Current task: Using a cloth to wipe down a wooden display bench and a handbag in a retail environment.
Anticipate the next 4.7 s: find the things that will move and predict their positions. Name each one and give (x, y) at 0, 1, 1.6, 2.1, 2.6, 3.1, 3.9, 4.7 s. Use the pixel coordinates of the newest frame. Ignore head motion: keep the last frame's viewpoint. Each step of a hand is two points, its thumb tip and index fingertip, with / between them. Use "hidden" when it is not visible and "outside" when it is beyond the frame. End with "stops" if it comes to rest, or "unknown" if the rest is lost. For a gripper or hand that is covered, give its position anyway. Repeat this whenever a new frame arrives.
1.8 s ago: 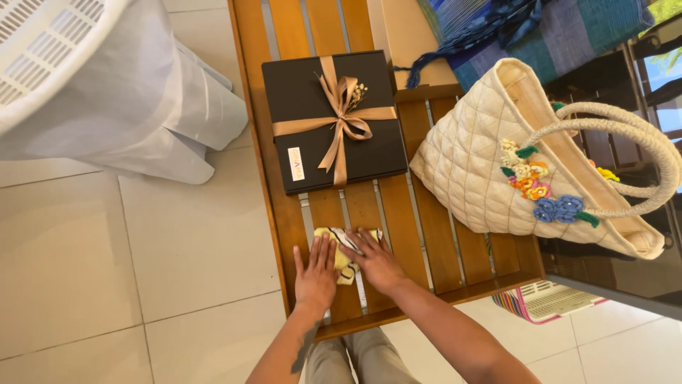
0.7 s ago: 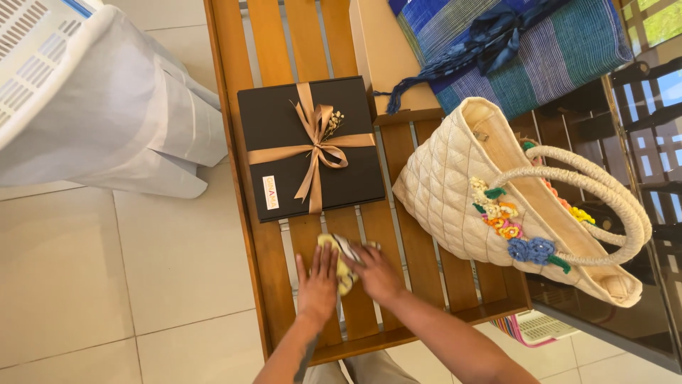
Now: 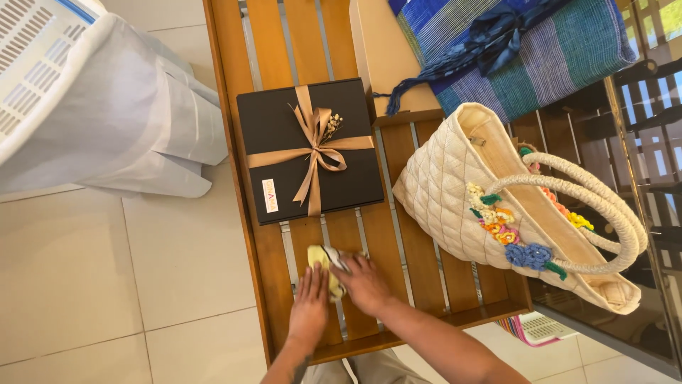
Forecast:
yellow patterned cleaning cloth: (328, 269) (344, 275) (384, 302) (387, 207) (365, 204) (358, 298) (329, 330) (539, 311)
cream quilted handbag with crochet flowers: (500, 211) (500, 211) (500, 211) (500, 211) (500, 211) (500, 211) (500, 211) (512, 222)
left hand: (319, 297)/(322, 269) (334, 298)/(341, 275) (374, 321)/(383, 305) (366, 250)/(371, 219) (330, 236)/(336, 205) (333, 309)/(342, 281) (321, 332)/(315, 317) (529, 275)/(495, 234)
right hand: (350, 282)/(332, 266) (369, 291)/(351, 280) (406, 320)/(390, 301) (391, 213)/(395, 191) (373, 212)/(368, 188) (370, 314)/(348, 299) (346, 342)/(332, 325) (548, 334)/(562, 301)

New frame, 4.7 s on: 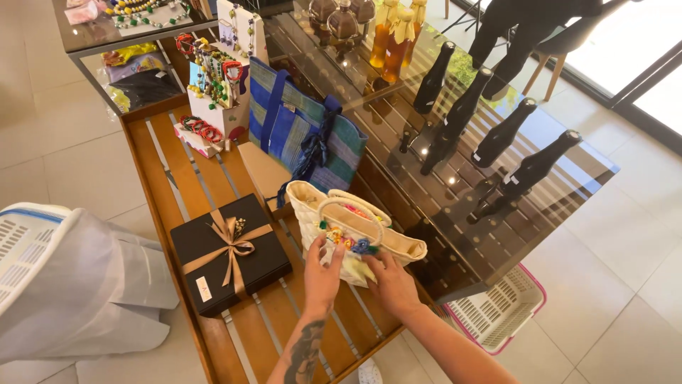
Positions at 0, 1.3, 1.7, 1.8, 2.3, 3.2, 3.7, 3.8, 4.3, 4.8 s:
yellow patterned cleaning cloth: (358, 269) (365, 194) (340, 196) (337, 206) (355, 211) (402, 244) (381, 223) (371, 225) (314, 294) (301, 321)
left hand: (340, 248)/(325, 236) (362, 224)/(362, 215) (366, 228)/(368, 223) (365, 227)/(368, 221) (359, 223)/(358, 211) (340, 208)/(362, 199) (348, 213)/(358, 208) (347, 224)/(353, 216) (299, 287)/(307, 284) (297, 319)/(294, 310)
right hand: (370, 282)/(364, 258) (373, 199)/(371, 179) (344, 198)/(336, 180) (341, 203)/(335, 186) (359, 209)/(350, 189) (410, 248)/(399, 227) (387, 227)/(382, 202) (381, 231)/(380, 203) (324, 294)/(315, 275) (293, 314)/(291, 317)

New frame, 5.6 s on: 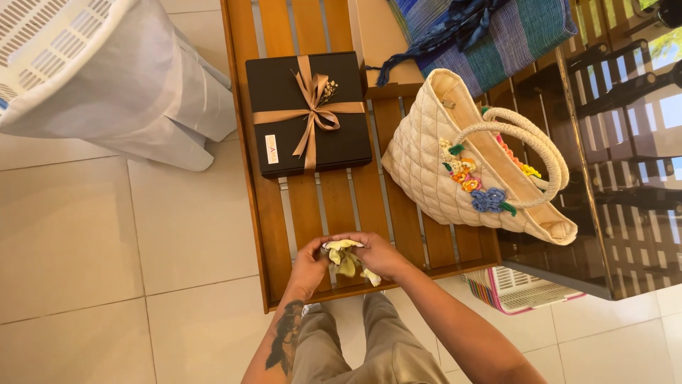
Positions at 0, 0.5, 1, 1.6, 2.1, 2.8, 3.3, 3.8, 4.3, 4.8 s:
yellow patterned cleaning cloth: (347, 259) (338, 230) (318, 180) (303, 198) (323, 242) (321, 238) (308, 187) (287, 170) (291, 241) (320, 216)
left hand: (336, 256)/(334, 236) (332, 255)/(320, 228) (312, 204)/(300, 185) (289, 231)/(287, 210) (314, 273)/(313, 260) (304, 273)/(300, 250) (290, 218)/(292, 208) (272, 201)/(275, 180) (289, 271)/(290, 263) (300, 250)/(306, 226)
right hand: (353, 251)/(334, 241) (337, 258)/(337, 235) (321, 202)/(319, 181) (309, 229)/(296, 208) (328, 270)/(321, 260) (320, 274)/(319, 249) (303, 221)/(303, 197) (287, 198)/(281, 177) (305, 266)/(296, 252) (319, 249)/(309, 227)

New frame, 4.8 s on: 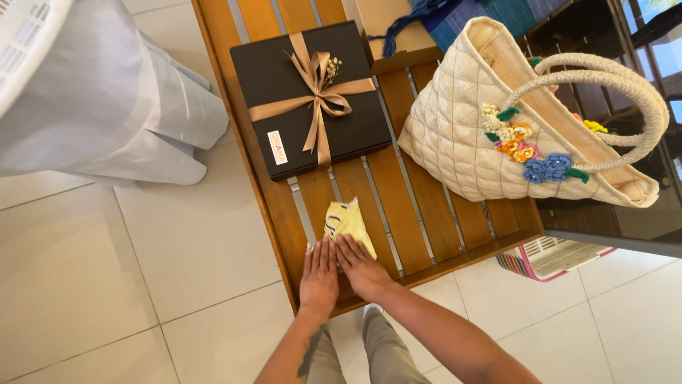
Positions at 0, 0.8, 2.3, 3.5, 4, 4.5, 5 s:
yellow patterned cleaning cloth: (345, 229) (358, 219) (407, 204) (382, 198) (346, 241) (366, 249) (332, 235)
left hand: (330, 272)/(331, 244) (345, 259)/(344, 231) (388, 247)/(395, 219) (353, 239)/(359, 212) (327, 284)/(330, 259) (342, 287)/(349, 261) (307, 277)/(307, 251)
right hand: (353, 269)/(336, 245) (365, 256)/(352, 231) (411, 237)/(403, 212) (381, 228)/(367, 211) (350, 277)/(338, 264) (365, 284)/(355, 271) (331, 271)/(312, 251)

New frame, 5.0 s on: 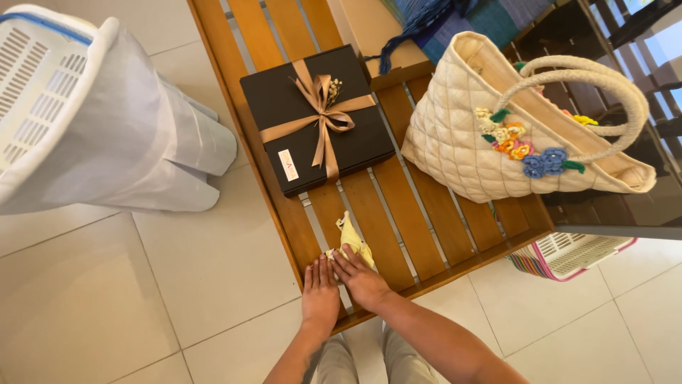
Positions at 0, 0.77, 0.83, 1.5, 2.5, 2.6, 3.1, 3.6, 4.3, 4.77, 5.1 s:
yellow patterned cleaning cloth: (351, 244) (352, 249) (356, 258) (393, 242) (439, 201) (443, 200) (441, 237) (372, 245) (372, 192) (407, 194) (438, 198)
left hand: (328, 286)/(327, 261) (332, 293)/(330, 270) (338, 299)/(337, 278) (384, 286)/(385, 263) (437, 230)/(437, 215) (436, 232)/(439, 217) (423, 271)/(426, 265) (347, 291)/(353, 263) (356, 240)/(355, 210) (381, 211)/(394, 185) (395, 214)/(408, 190)
right hand: (352, 279)/(332, 261) (358, 282)/(336, 268) (364, 289)/(346, 279) (411, 278)/(402, 272) (464, 226)/(447, 214) (468, 223)/(451, 207) (445, 273)/(435, 256) (378, 276)/(370, 260) (386, 215)/(371, 188) (419, 222)/(406, 200) (445, 227)/(431, 202)

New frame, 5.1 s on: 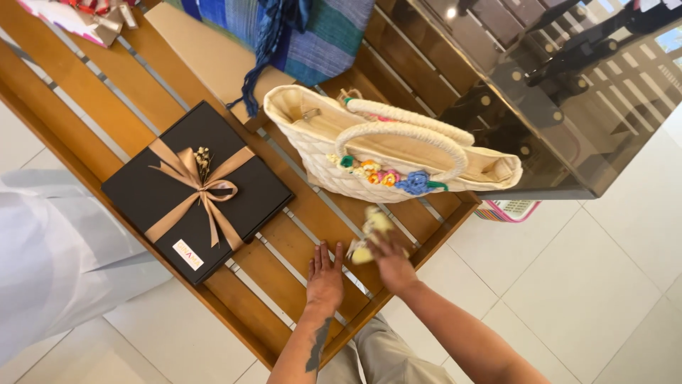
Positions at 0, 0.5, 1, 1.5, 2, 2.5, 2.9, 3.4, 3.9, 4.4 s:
yellow patterned cleaning cloth: (372, 235) (423, 204) (342, 241) (386, 256) (510, 228) (493, 196) (487, 213) (457, 249) (575, 216) (507, 311)
cream quilted handbag with crochet flowers: (380, 153) (380, 153) (380, 153) (380, 153) (387, 186) (404, 180) (409, 191) (394, 205) (410, 222) (424, 255)
left hand: (331, 276)/(336, 242) (343, 274)/(340, 246) (323, 253)/(329, 244) (332, 248)/(341, 234) (389, 200)/(396, 190) (410, 175)/(418, 147) (437, 184)/(431, 157) (475, 203)/(452, 163) (491, 250)/(484, 248) (503, 314)/(463, 277)
right hand: (388, 264)/(367, 241) (420, 226)/(419, 208) (368, 280)/(347, 257) (439, 313)/(434, 276) (556, 228)/(537, 183) (547, 201)/(520, 173) (523, 192)/(499, 173) (523, 211)/(497, 185) (640, 203)/(629, 161) (582, 269)/(540, 253)

